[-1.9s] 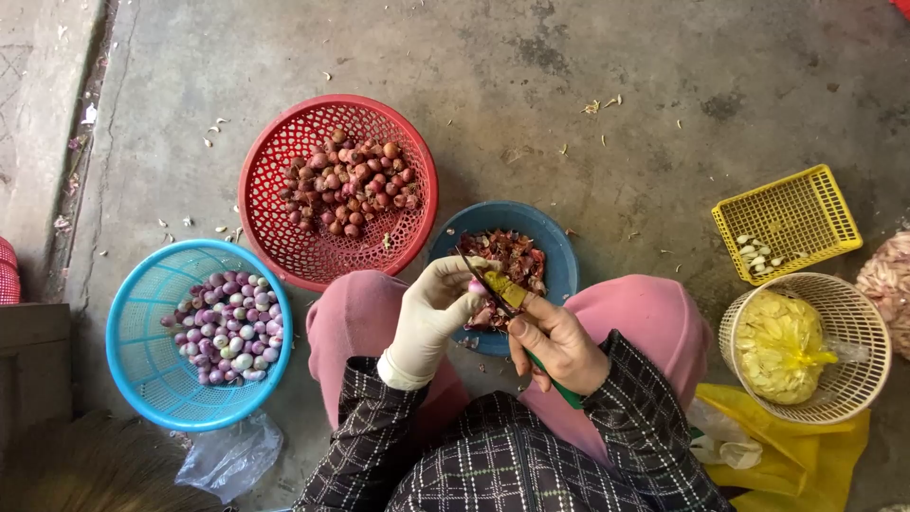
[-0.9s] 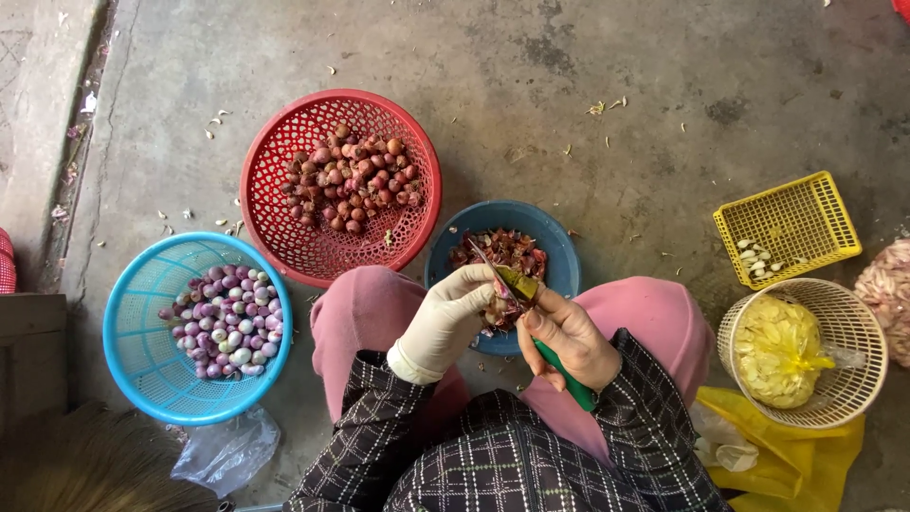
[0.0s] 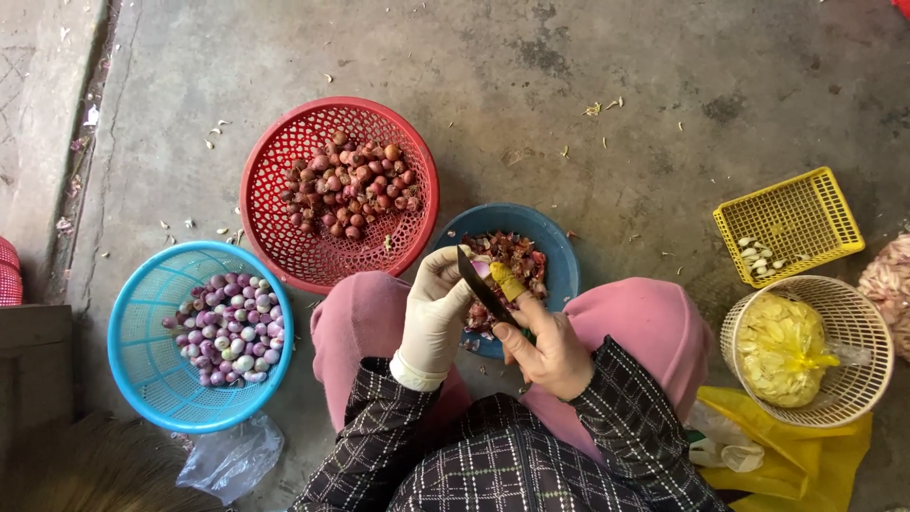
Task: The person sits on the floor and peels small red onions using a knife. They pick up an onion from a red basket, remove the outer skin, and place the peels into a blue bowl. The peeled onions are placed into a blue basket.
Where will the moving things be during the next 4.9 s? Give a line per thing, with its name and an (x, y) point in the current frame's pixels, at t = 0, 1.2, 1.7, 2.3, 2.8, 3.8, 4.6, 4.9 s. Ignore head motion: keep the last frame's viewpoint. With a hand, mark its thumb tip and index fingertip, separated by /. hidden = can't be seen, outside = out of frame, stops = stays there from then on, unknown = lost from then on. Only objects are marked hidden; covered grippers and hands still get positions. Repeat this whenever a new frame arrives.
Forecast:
green-handled knife: (506, 316) (513, 318) (575, 334) (490, 359) (456, 346) (464, 345) (526, 332) (521, 322)
small red onion: (479, 269) (475, 288) hidden hidden hidden hidden hidden hidden
tiny brownish onion: hidden hidden (223, 293) (380, 322) (411, 326) (412, 334) hidden hidden
left hand: (476, 278)/(461, 253) (488, 299)/(473, 276) (260, 295)/(223, 282) (380, 320)/(371, 292) (424, 333)/(410, 307) (429, 324)/(417, 311) (342, 236)/(342, 228) (353, 232)/(345, 224)
right hand: (495, 328)/(498, 290) (509, 327)/(503, 288) (566, 306)/(562, 256) (480, 340)/(459, 283) (458, 361)/(435, 326) (458, 360)/(444, 311) (521, 320)/(518, 317) (518, 323)/(509, 278)

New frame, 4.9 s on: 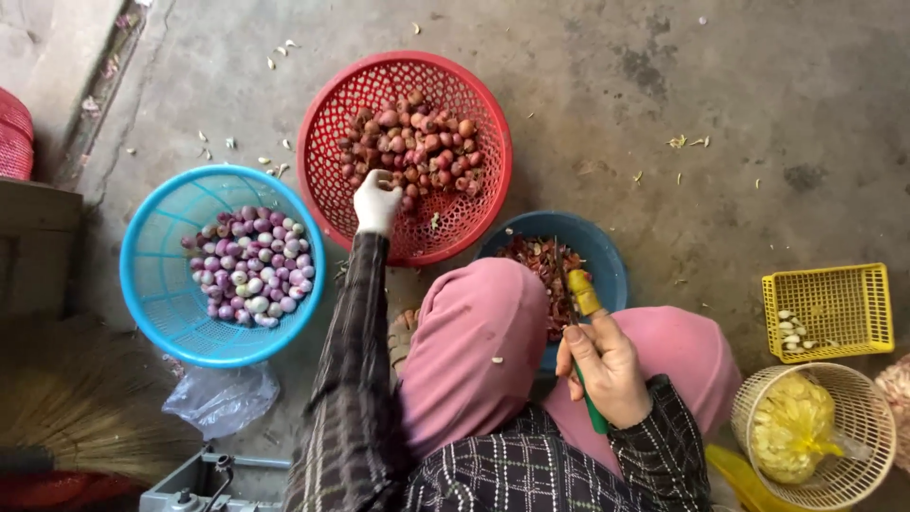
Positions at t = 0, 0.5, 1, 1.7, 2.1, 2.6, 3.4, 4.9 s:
green-handled knife: (573, 334) (544, 337) (572, 353) (570, 362) (568, 361) (570, 356) (580, 368) (581, 383)
small red onion: (388, 181) (516, 305) (561, 315) (541, 320) (542, 319) (548, 311) (546, 319) (555, 327)
left hand: (397, 189)/(390, 179) (532, 314)/(537, 291) (562, 326)/(575, 300) (546, 323)/(538, 295) (551, 333)/(543, 304) (547, 319)/(547, 296) (550, 329)/(539, 296) (559, 338)/(554, 310)
right hand: (570, 334)/(571, 286) (536, 351)/(543, 302) (578, 344)/(571, 309) (566, 370)/(564, 318) (560, 366)/(562, 317) (571, 354)/(565, 318) (588, 345)/(582, 310) (595, 392)/(577, 319)

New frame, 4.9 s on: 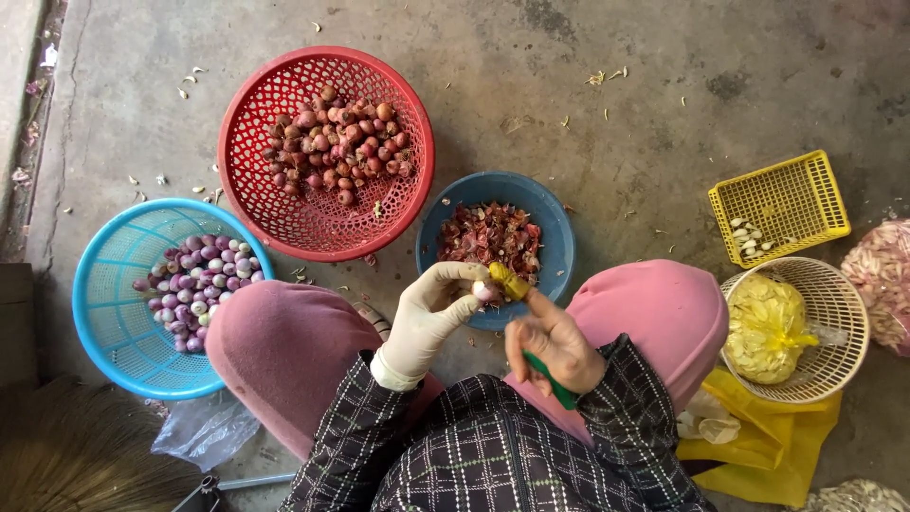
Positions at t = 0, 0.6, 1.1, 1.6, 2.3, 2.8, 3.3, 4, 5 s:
green-handled knife: (520, 338) (509, 329) (516, 323) (506, 325) (530, 318) (504, 324) (513, 322) stops
left hand: (489, 300)/(482, 274) (478, 285)/(478, 263) (480, 290)/(475, 260) (485, 295)/(478, 263) (477, 293)/(476, 266) (486, 293)/(476, 264) (483, 294)/(468, 267) (479, 294)/(469, 268) (472, 285)/(466, 265)
right hand: (534, 343)/(506, 276) (511, 326)/(492, 273) (520, 317)/(501, 278) (510, 325)/(491, 276) (532, 298)/(517, 258) (509, 326)/(494, 273) (510, 325)/(497, 276) (500, 328)/(491, 287) (510, 310)/(498, 271)

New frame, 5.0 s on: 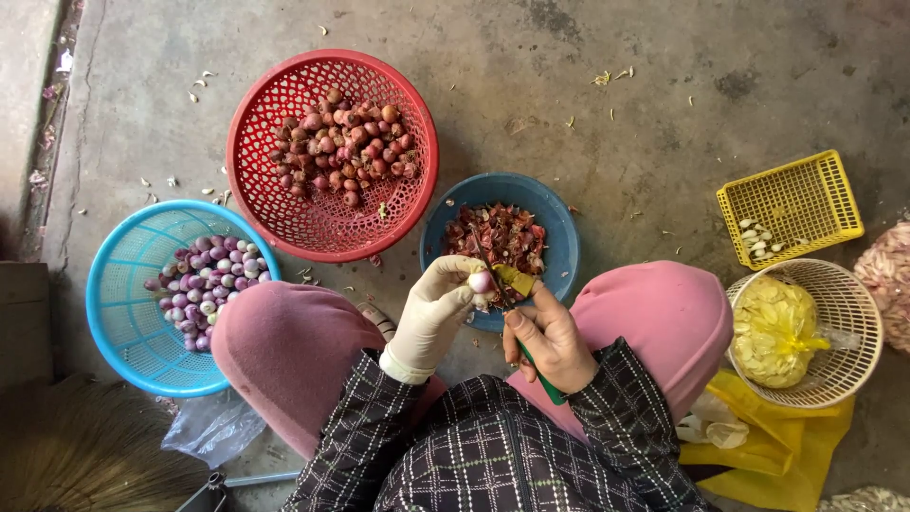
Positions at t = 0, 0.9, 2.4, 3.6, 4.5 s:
green-handled knife: (515, 321) (530, 326) (499, 319) stops
small red onion: (481, 282) (422, 263) hidden hidden hidden
left hand: (477, 287)/(471, 266) (426, 267)/(424, 245) (472, 293)/(458, 265) stops
right hand: (515, 312)/(503, 273) (530, 301)/(515, 260) (481, 320)/(490, 308) (492, 329)/(488, 282) (492, 329)/(491, 291)

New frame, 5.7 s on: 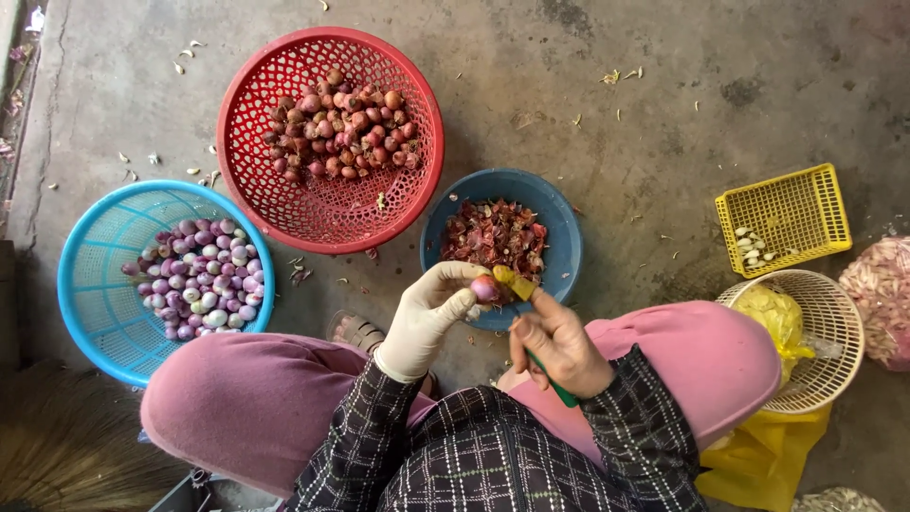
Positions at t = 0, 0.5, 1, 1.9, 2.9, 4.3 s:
green-handled knife: (519, 331) (526, 328) (531, 327) (535, 329) (519, 309) (522, 317)
small red onion: hidden hidden hidden hidden (472, 242) (494, 267)
left hand: (474, 290)/(477, 269) (479, 305)/(479, 265) (469, 291)/(474, 255) (249, 202)/(253, 188) (478, 252)/(471, 222) (494, 282)/(489, 251)
right hand: (520, 319)/(499, 289) (527, 312)/(506, 284) (530, 311)/(517, 272) (528, 294)/(519, 267) (511, 312)/(516, 267) (514, 323)/(514, 275)

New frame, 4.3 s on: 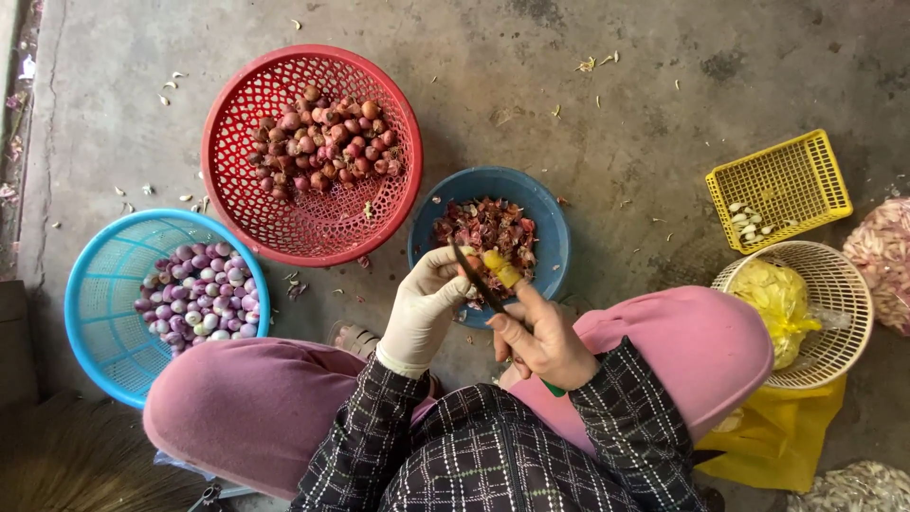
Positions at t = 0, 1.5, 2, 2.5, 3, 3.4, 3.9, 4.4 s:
green-handled knife: (503, 313) (523, 314) (518, 324) (502, 320) (506, 311) (513, 324) (508, 328) (505, 324)
right hand: (495, 320)/(494, 272) (526, 289)/(516, 251) (515, 305)/(494, 266) (506, 316)/(498, 264) (494, 315)/(494, 278) (513, 308)/(497, 279) (508, 317)/(497, 265) (509, 320)/(491, 277)

